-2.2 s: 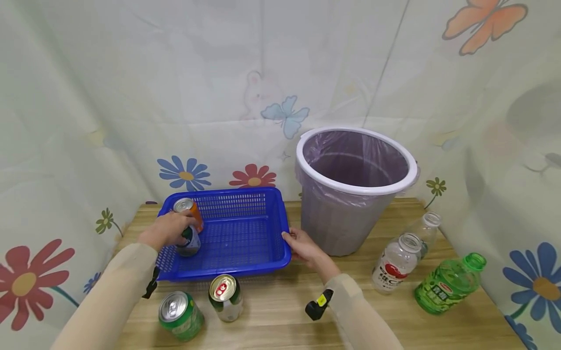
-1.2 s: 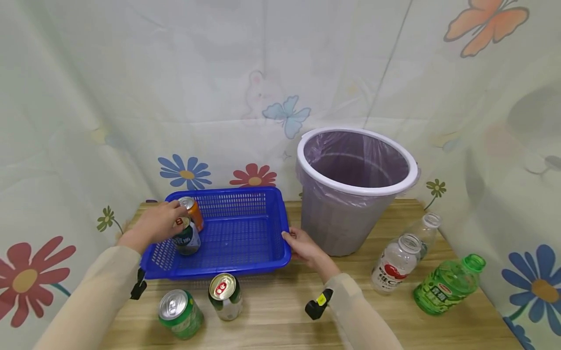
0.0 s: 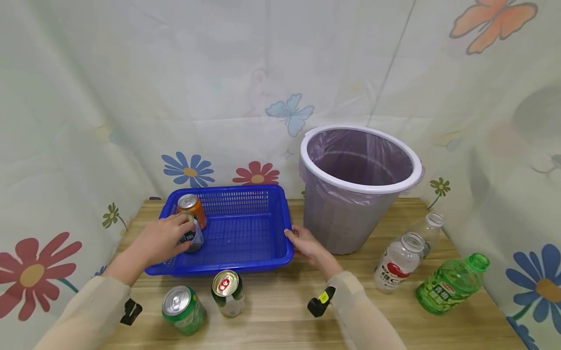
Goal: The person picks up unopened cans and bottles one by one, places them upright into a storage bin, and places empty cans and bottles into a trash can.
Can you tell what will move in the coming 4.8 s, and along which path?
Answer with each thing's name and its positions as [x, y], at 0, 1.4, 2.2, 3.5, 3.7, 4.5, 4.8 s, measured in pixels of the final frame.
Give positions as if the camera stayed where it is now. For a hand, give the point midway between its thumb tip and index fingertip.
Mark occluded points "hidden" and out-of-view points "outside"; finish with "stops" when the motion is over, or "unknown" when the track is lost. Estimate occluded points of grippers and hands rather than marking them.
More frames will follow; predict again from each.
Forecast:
left hand: [201, 236] [210, 264] [209, 289] [203, 304] [202, 304] stops

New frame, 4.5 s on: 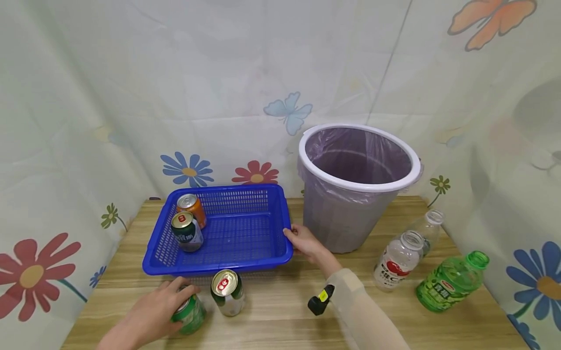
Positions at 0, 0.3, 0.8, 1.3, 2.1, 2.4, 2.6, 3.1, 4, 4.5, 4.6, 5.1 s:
bright green soda can: [188, 313] [189, 313] [188, 313] [188, 313] [183, 303] [179, 297] [178, 289] [175, 279] [176, 255] [174, 246] [174, 244] [174, 241]
left hand: [200, 305] [200, 307] [200, 307] [199, 307] [191, 297] [188, 292] [186, 286] [184, 274] [184, 250] [183, 240] stops

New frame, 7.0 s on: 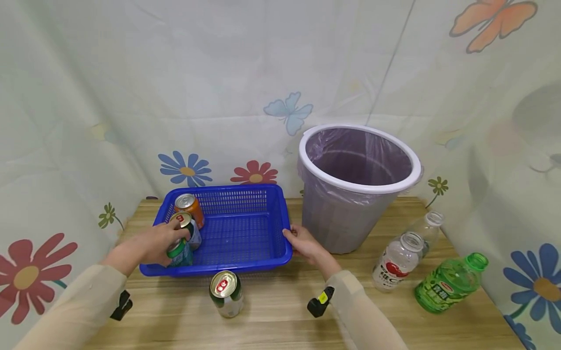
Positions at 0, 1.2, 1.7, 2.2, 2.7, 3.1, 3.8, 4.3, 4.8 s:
left hand: [188, 250] [190, 250] [190, 248] [190, 246] [190, 246] [190, 246] [194, 245] [203, 258] [217, 268]

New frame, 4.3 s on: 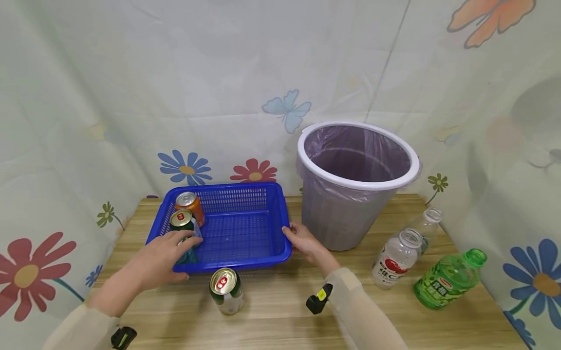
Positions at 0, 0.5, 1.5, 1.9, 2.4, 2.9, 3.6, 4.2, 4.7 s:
left hand: [203, 256] [216, 265] [237, 283] [240, 288] [239, 290] [239, 292] [240, 293] stops

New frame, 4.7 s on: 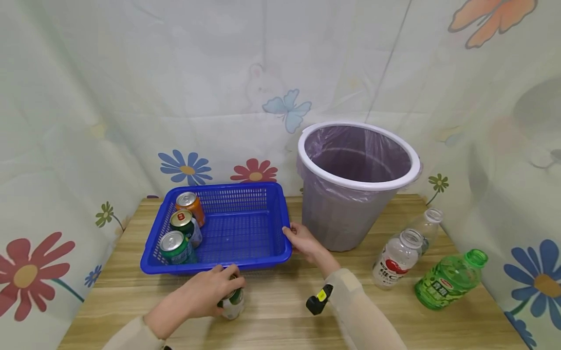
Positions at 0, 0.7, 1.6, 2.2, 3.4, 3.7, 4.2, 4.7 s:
dark green and white beer can: [231, 298] [231, 299] [233, 299] [236, 294] [238, 270] [230, 257] [217, 244] [213, 240]
left hand: [241, 297] [241, 299] [241, 298] [243, 295] [244, 272] [236, 259] [224, 244] [221, 238]

